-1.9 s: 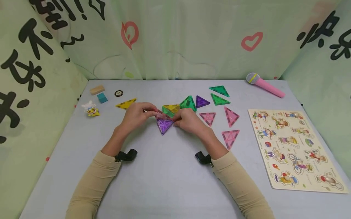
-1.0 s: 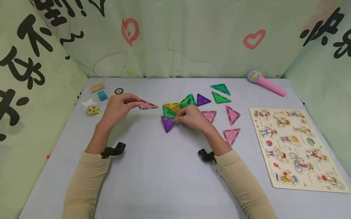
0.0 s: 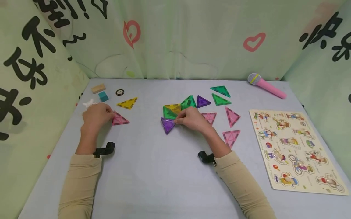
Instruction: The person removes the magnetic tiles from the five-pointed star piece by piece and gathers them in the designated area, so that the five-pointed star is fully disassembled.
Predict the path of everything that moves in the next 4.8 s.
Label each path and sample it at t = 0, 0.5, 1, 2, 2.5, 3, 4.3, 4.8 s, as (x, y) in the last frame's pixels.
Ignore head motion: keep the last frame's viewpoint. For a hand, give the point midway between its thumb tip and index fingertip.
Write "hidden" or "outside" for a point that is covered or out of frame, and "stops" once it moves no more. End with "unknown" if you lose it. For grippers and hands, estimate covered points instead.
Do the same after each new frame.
purple triangular magnetic tile: (168, 125) (166, 123) (165, 126) (141, 117) (141, 118) (140, 114) stops
left hand: (120, 115) (160, 116) (165, 120) (141, 114) (144, 112) (173, 110) stops
right hand: (180, 122) (179, 120) (177, 121) (181, 117) (190, 109) (183, 108) stops

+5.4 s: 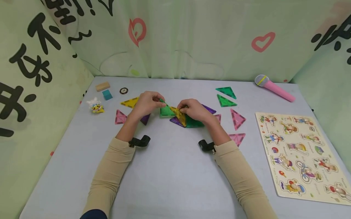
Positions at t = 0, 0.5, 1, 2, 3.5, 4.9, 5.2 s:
green triangular magnetic tile: (166, 112) (153, 87) stops
yellow triangular magnetic tile: (179, 115) (179, 116) (179, 118) (180, 119) (179, 116) (173, 95) (173, 95)
left hand: (170, 103) (153, 84) (151, 87) (179, 115) (178, 112) (171, 97) (176, 101)

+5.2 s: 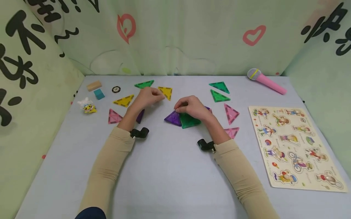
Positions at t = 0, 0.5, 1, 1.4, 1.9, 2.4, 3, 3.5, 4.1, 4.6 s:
purple triangular magnetic tile: (174, 119) (174, 113) (157, 101) (155, 101) stops
purple triangular magnetic tile: (207, 109) (207, 109) (207, 109) (207, 109) (196, 106) (199, 109) hidden hidden (203, 107) (203, 107)
light green triangular magnetic tile: (185, 119) (185, 119) (185, 119) (185, 119) (186, 115) (180, 120) (177, 119) (175, 118) (175, 115) (173, 115)
teal long triangular magnetic tile: (194, 122) (194, 122) (194, 122) (194, 122) (194, 121) (188, 126) (186, 124) (187, 122) (191, 89) (189, 90)
left hand: (169, 99) (175, 110) (158, 100) (156, 100) (186, 114) (182, 121) (178, 120) (175, 118) stops
right hand: (180, 109) (181, 103) (183, 103) (192, 101) (199, 107) (203, 107) (191, 114) (196, 114) (202, 88) (201, 90)

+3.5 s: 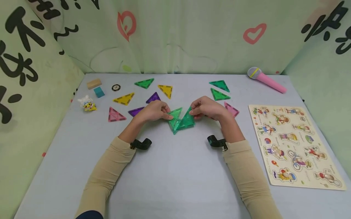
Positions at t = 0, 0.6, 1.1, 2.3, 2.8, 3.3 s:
light green triangular magnetic tile: (175, 116) (175, 113) (173, 113) (159, 117) (148, 133) (142, 137)
teal long triangular magnetic tile: (187, 120) (191, 87) stops
left hand: (176, 116) (175, 116) (174, 115) (162, 115) (151, 130) (146, 132)
right hand: (196, 112) (202, 87) (201, 88) (187, 126) stops

